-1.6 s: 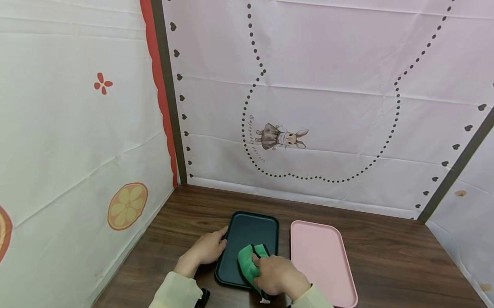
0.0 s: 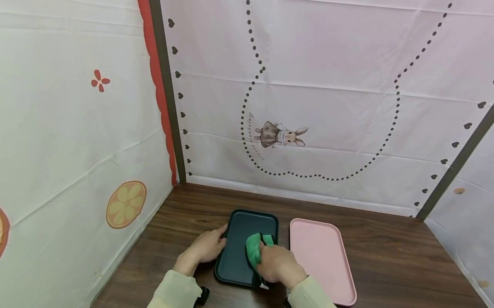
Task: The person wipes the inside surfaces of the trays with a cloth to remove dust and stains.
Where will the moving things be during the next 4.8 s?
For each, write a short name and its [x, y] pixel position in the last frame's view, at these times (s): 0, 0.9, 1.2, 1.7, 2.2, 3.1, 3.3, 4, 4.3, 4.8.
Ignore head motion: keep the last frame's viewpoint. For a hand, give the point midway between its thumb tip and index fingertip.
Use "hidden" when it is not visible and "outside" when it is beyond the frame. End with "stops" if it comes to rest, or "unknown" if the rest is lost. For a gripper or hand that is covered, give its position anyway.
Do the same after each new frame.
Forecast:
green cleaning cloth: [258, 249] [259, 240] [259, 237] [260, 232] [261, 227] [261, 222] [261, 221] [256, 220] [254, 220] [250, 220]
right hand: [249, 253] [251, 243] [252, 241] [252, 234] [252, 230] [252, 223] [251, 223] [245, 224] [243, 224] [239, 224]

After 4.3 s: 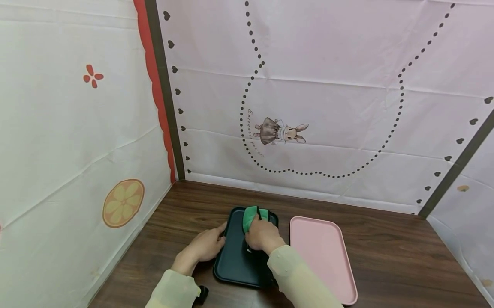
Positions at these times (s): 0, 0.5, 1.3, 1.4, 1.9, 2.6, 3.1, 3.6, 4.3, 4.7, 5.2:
green cleaning cloth: [253, 218] [249, 218] [245, 217] [245, 217] [242, 217] [239, 220] [238, 223] [237, 227] [235, 233] [235, 237] [234, 242]
right hand: [242, 222] [239, 222] [234, 222] [233, 222] [231, 222] [228, 226] [227, 229] [226, 234] [225, 241] [224, 246] [223, 251]

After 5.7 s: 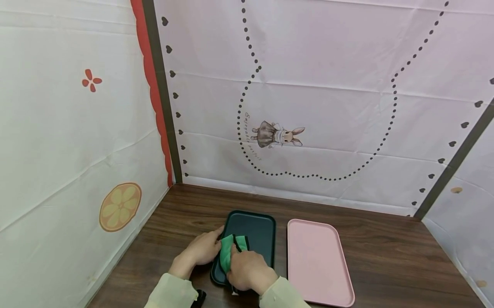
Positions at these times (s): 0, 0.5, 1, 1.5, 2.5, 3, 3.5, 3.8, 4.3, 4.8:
green cleaning cloth: [231, 249] [230, 252] [230, 252] [232, 253] [240, 255] [246, 254] [250, 254] [251, 253] [252, 249] [253, 246]
right hand: [220, 259] [219, 262] [218, 264] [220, 263] [229, 263] [235, 262] [239, 261] [239, 260] [240, 256] [242, 252]

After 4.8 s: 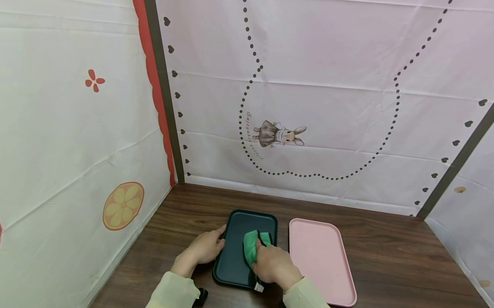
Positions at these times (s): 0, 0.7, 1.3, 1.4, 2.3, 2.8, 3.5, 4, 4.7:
green cleaning cloth: [255, 245] [257, 239] [258, 233] [258, 232] [259, 228] stops
right hand: [244, 251] [247, 244] [249, 237] [249, 236] [250, 231] [251, 228] stops

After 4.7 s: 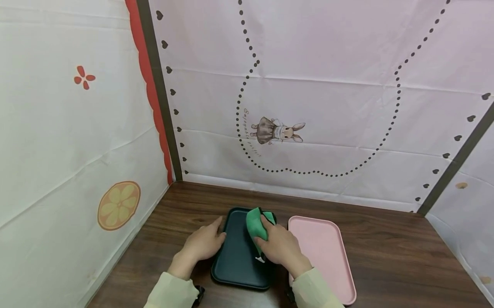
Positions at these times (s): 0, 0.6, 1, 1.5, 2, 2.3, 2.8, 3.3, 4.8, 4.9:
green cleaning cloth: [259, 224] [274, 229] [293, 233] [306, 237] [309, 241] [308, 242] [307, 243] stops
left hand: [215, 224] [241, 225] [258, 237] [275, 248] [279, 257] stops
right hand: [248, 225] [263, 229] [282, 229] [294, 232] [297, 237] [295, 239] [292, 244] stops

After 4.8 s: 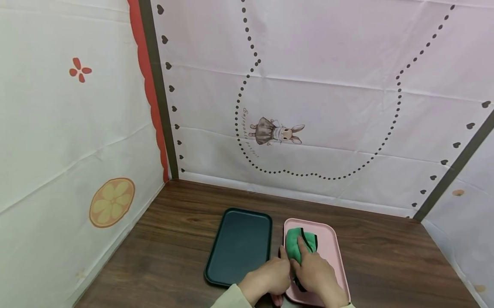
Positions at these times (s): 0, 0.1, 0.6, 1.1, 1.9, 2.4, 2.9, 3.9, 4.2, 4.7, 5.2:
green cleaning cloth: [299, 246] [299, 245] [299, 243] [298, 241] [298, 237] [297, 236] [297, 233] stops
right hand: [285, 247] [284, 247] [284, 245] [284, 242] [288, 238] [286, 236] [285, 233] [285, 229] stops

